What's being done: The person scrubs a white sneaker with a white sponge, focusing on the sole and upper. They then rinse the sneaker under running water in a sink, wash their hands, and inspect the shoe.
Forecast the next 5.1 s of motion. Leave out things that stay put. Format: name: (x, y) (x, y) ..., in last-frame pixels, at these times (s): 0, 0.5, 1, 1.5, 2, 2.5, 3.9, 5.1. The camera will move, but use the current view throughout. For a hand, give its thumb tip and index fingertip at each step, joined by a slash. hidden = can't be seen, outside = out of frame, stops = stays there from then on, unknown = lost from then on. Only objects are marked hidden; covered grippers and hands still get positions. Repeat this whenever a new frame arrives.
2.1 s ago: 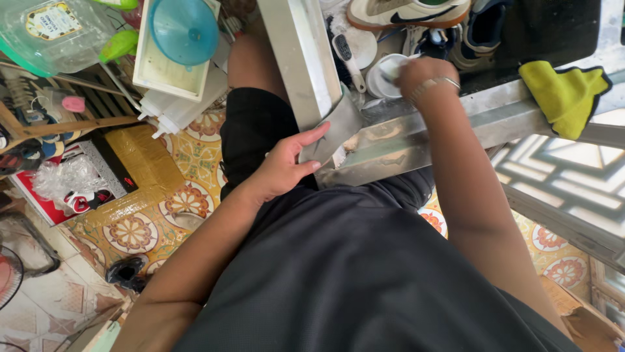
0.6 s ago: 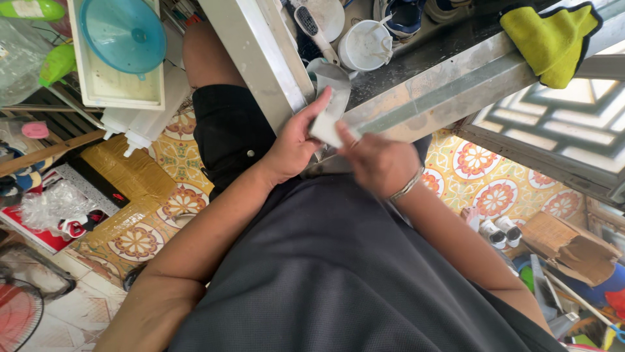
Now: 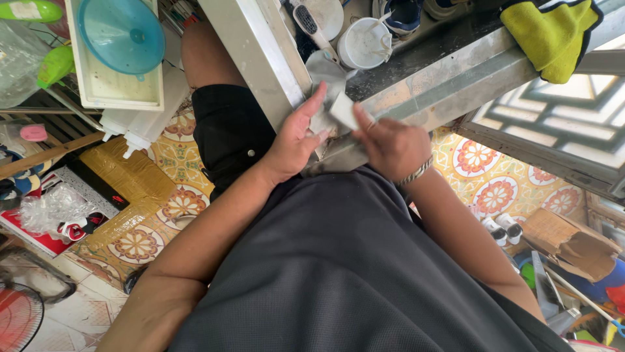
grey shoe insole: (325, 102) (328, 101) (333, 105) (332, 108) (326, 117) (329, 109) (321, 113) (316, 115)
white scrub brush: (349, 113) (340, 120) (328, 133) (324, 138) (348, 109) (330, 127) (356, 95) (342, 96)
left hand: (325, 135)/(326, 84) (324, 139)/(328, 89) (322, 145)/(330, 95) (319, 146)/(327, 96) (321, 137)/(319, 95) (324, 143)/(323, 98) (311, 149)/(319, 115) (301, 141)/(312, 118)
right hand: (351, 139)/(348, 108) (350, 139)/(347, 109) (345, 148)/(342, 120) (344, 153)/(340, 124) (356, 132)/(355, 105) (345, 147)/(340, 117) (362, 118)/(362, 89) (355, 126)/(346, 96)

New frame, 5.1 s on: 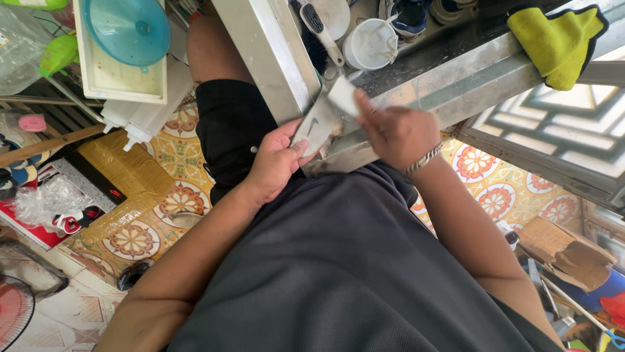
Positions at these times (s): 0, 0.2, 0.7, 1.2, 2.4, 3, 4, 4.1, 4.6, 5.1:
grey shoe insole: (321, 116) (318, 120) (327, 110) (323, 111) (326, 114) (315, 111) (270, 82) (268, 93) (303, 112) (338, 90)
white scrub brush: (348, 99) (332, 114) (318, 135) (324, 126) (316, 146) (393, 80) (381, 32) (367, 39) (387, 42) (342, 109)
left hand: (306, 142)/(317, 119) (308, 140)/(319, 117) (308, 145)/(319, 120) (307, 143)/(318, 122) (310, 144)/(318, 119) (301, 144)/(308, 112) (235, 93)/(226, 81) (232, 107)/(228, 99) (283, 149)/(268, 113) (328, 128)/(330, 79)
right hand: (360, 129)/(352, 98) (347, 137)/(341, 108) (341, 147)/(333, 119) (345, 151)/(336, 124) (348, 159)/(333, 129) (384, 106)/(378, 102) (394, 53)/(386, 45) (380, 48)/(381, 47) (409, 53)/(407, 53) (353, 127)/(352, 94)

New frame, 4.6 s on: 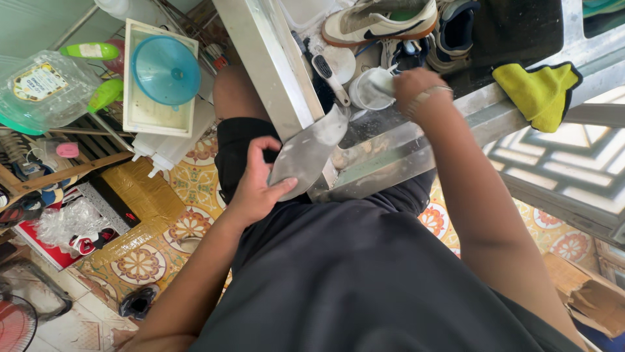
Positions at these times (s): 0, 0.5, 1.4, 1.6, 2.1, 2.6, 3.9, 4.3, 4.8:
grey shoe insole: (310, 150) (341, 129) (337, 144) (342, 139) (335, 145) (336, 148) (335, 157) (338, 145) (334, 144)
white scrub brush: (385, 85) (344, 147) (356, 143) (342, 164) (356, 153) (360, 138) (350, 138) (327, 168) (327, 174)
left hand: (292, 181)/(278, 150) (332, 163)/(333, 120) (333, 174)/(336, 126) (331, 174)/(335, 124) (332, 174)/(335, 123) (328, 175)/(334, 127) (325, 182)/(331, 131) (328, 180)/(331, 130) (332, 176)/(327, 126)
right hand: (405, 94)/(404, 94) (353, 162)/(352, 134) (361, 164)/(357, 144) (360, 175)/(357, 149) (366, 171)/(361, 145) (362, 160)/(359, 136) (354, 163)/(347, 135) (345, 179)/(336, 156) (345, 185)/(339, 160)

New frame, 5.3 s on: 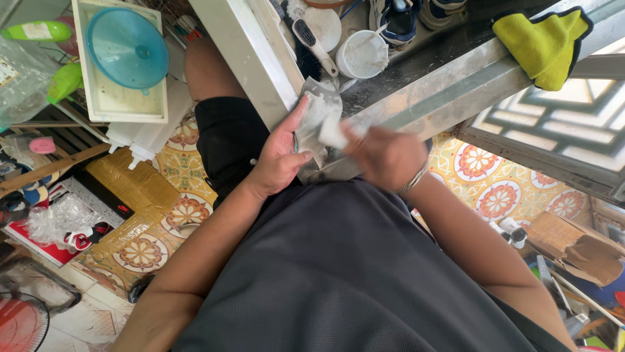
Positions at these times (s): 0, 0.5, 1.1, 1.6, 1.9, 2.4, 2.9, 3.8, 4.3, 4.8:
grey shoe insole: (315, 117) (303, 134) (310, 126) stops
white scrub brush: (336, 135) (313, 123) (332, 96) (308, 128) (308, 121) (300, 129) (324, 100) (307, 131) (319, 110) (329, 97)
left hand: (310, 157)/(310, 97) (299, 145)/(288, 105) (301, 141)/(310, 115) (300, 141)/(307, 111) (298, 138)/(305, 107) (300, 140)/(304, 110) (300, 142)/(308, 112) (301, 143)/(305, 108) stops
right hand: (350, 149)/(343, 121) (326, 141)/(317, 113) (337, 121)/(330, 94) (327, 143)/(316, 116) (326, 139)/(316, 114) (325, 134)/(312, 108) (338, 120)/(329, 93) (330, 137)/(317, 113) (333, 129)/(324, 103) (332, 122)/(324, 98)

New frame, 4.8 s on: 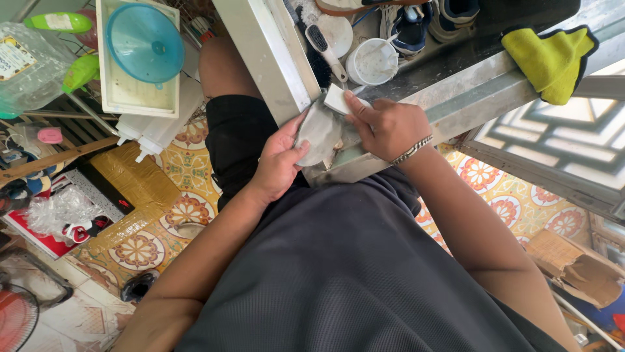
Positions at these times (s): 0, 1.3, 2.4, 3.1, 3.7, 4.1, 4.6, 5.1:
grey shoe insole: (319, 130) (276, 84) (333, 128) (347, 123) (363, 106) (355, 122) (355, 125) (364, 111)
white scrub brush: (342, 101) (380, 24) (378, 103) (370, 101) (357, 113) (389, 95) (375, 103) (349, 127)
left hand: (309, 143)/(315, 111) (247, 79)/(239, 71) (338, 141)/(342, 125) (349, 116)/(350, 80) (353, 130)/(359, 75) (347, 141)/(360, 84) (347, 144)/(359, 89) (350, 145)/(359, 91)
right hand: (343, 125)/(337, 102) (372, 56)/(382, 30) (382, 135)/(387, 85) (377, 123)/(383, 94) (372, 134)/(371, 105) (384, 122)/(389, 93) (382, 122)/(384, 97) (368, 143)/(364, 115)

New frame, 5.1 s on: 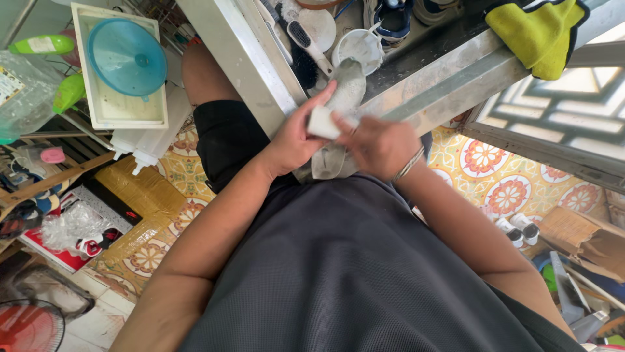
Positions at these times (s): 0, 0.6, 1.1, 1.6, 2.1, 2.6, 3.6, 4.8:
grey shoe insole: (341, 106) (332, 118) (339, 109) (338, 114) (332, 128) (330, 124) (336, 118) (336, 117)
white scrub brush: (326, 123) (342, 113) (332, 123) (332, 123) (341, 106) (349, 97) (346, 100) (365, 89)
left hand: (331, 141)/(333, 86) (327, 139)/(332, 83) (324, 145)/(332, 85) (324, 147)/(332, 84) (323, 149)/(330, 81) (320, 146)/(331, 83) (339, 131)/(335, 65) (343, 119)/(348, 77)
right hand: (347, 137)/(338, 110) (356, 130)/(350, 103) (352, 135)/(346, 109) (352, 139)/(348, 114) (355, 131)/(350, 104) (357, 123)/(353, 97) (359, 127)/(354, 100) (378, 107)/(379, 79)

